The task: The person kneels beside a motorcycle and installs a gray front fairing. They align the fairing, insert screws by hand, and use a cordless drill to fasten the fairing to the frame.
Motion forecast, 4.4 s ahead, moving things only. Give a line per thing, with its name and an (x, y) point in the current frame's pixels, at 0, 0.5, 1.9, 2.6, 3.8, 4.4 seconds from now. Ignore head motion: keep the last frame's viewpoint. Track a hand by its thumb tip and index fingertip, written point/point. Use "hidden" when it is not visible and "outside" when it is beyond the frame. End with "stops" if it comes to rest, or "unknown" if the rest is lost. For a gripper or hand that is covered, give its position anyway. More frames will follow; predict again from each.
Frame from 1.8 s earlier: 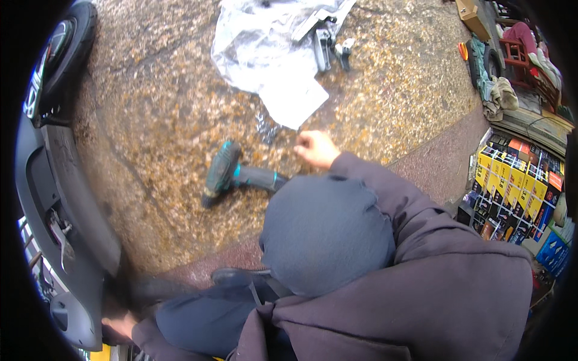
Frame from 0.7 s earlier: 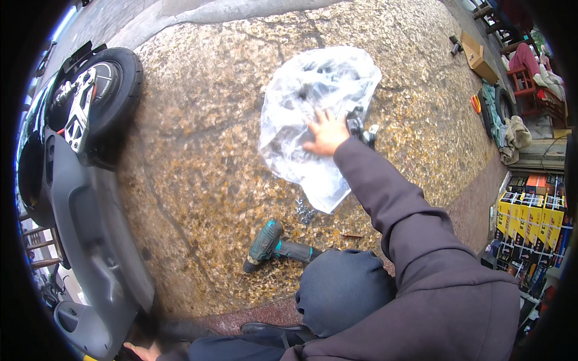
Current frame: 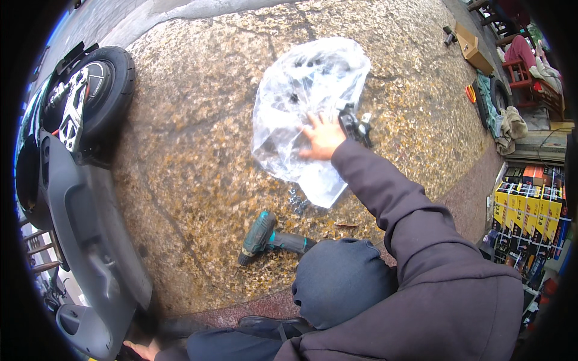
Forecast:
clear plastic bag of parts: (305, 103) (302, 103) (278, 136) stops
glossy black fairing panel: (140, 329) (139, 331) (132, 340) stops
small screw: hidden (330, 72) (167, 258) (135, 306) (136, 310) (141, 315)
left hand: (124, 339)/(127, 331) (134, 333)/(124, 337) (120, 336)/(128, 334) (126, 325)/(146, 349) (127, 324)/(147, 348) (126, 325)/(131, 323)

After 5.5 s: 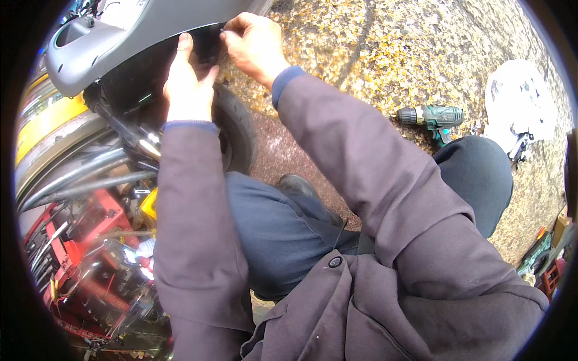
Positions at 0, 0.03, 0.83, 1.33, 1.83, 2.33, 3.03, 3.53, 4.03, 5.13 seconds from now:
glossy black fairing panel: (149, 70) (149, 71) (147, 72) (146, 71) (155, 70) (154, 69) (148, 71) (150, 69) (151, 68) (162, 72)
left hand: (184, 35)/(189, 43) (184, 35)/(189, 43) (183, 38)/(194, 37) (168, 45)/(192, 47) (168, 47)/(179, 52) (180, 41)/(188, 48) (175, 50)/(196, 60) (176, 53)/(193, 65) (173, 52)/(188, 66) (118, 108)/(131, 104)
right hand: (223, 34)/(228, 30) (223, 33)/(228, 30) (218, 32)/(228, 35) (210, 36)/(215, 41) (222, 54)/(232, 54) (242, 67)/(248, 52) (224, 26)/(235, 25) (227, 29)/(239, 31) (252, 30)/(260, 26) (219, 85)/(240, 56)

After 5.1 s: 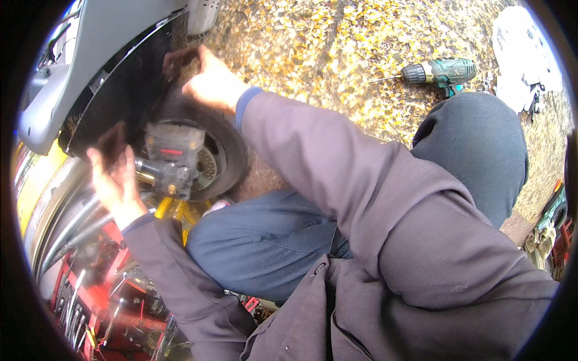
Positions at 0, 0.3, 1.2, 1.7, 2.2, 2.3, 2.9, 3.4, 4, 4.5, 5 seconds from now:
glossy black fairing panel: (122, 95) (124, 101) (117, 96) (117, 94) (112, 98) (112, 101) (116, 100) (110, 104) (110, 99) (120, 92) (112, 96)
left hand: (90, 149)/(103, 137) (94, 152)/(107, 139) (146, 75)/(154, 74) (151, 69)/(153, 69) (151, 73)/(153, 74) (153, 74)/(154, 75) (147, 68)/(159, 69) (125, 70)/(151, 74) (114, 78)/(134, 75) (120, 71)/(140, 65) (120, 71)/(140, 69)
right hand: (187, 87)/(204, 47) (195, 73)/(188, 47) (191, 70)/(202, 34) (184, 69)/(195, 46) (170, 20)/(178, 52) (168, 20)/(177, 52) (176, 16)/(181, 38) (176, 14)/(181, 36) (233, 62)/(230, 74) (241, 2)/(221, 6) (248, 22)/(241, 34)

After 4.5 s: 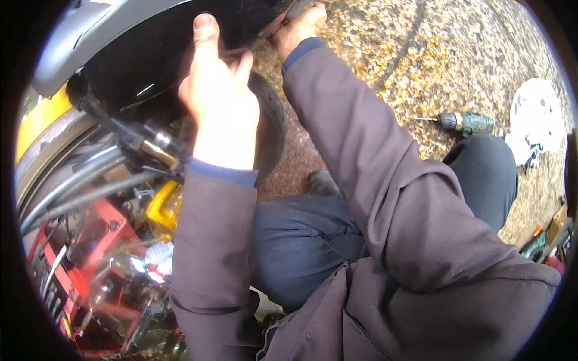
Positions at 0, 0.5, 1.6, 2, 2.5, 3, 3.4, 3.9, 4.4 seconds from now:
glossy black fairing panel: (167, 50) (167, 49) (180, 47) (164, 48) (157, 53) (161, 53) (168, 49) (157, 50) (163, 49)
left hand: (197, 23)/(213, 27) (193, 24)/(209, 31) (208, 18)/(215, 32) (196, 24)/(208, 30) (216, 25)/(213, 29) (212, 13)/(217, 27) (213, 12)/(213, 28) (217, 13)/(214, 19) (220, 15)/(218, 24)
right hand: (319, 5)/(294, 0) (327, 29)/(311, 37) outside (313, 34)/(308, 41) (372, 31)/(370, 25) (327, 23)/(331, 22) (285, 1)/outside outside/(297, 2) outside/(298, 6)

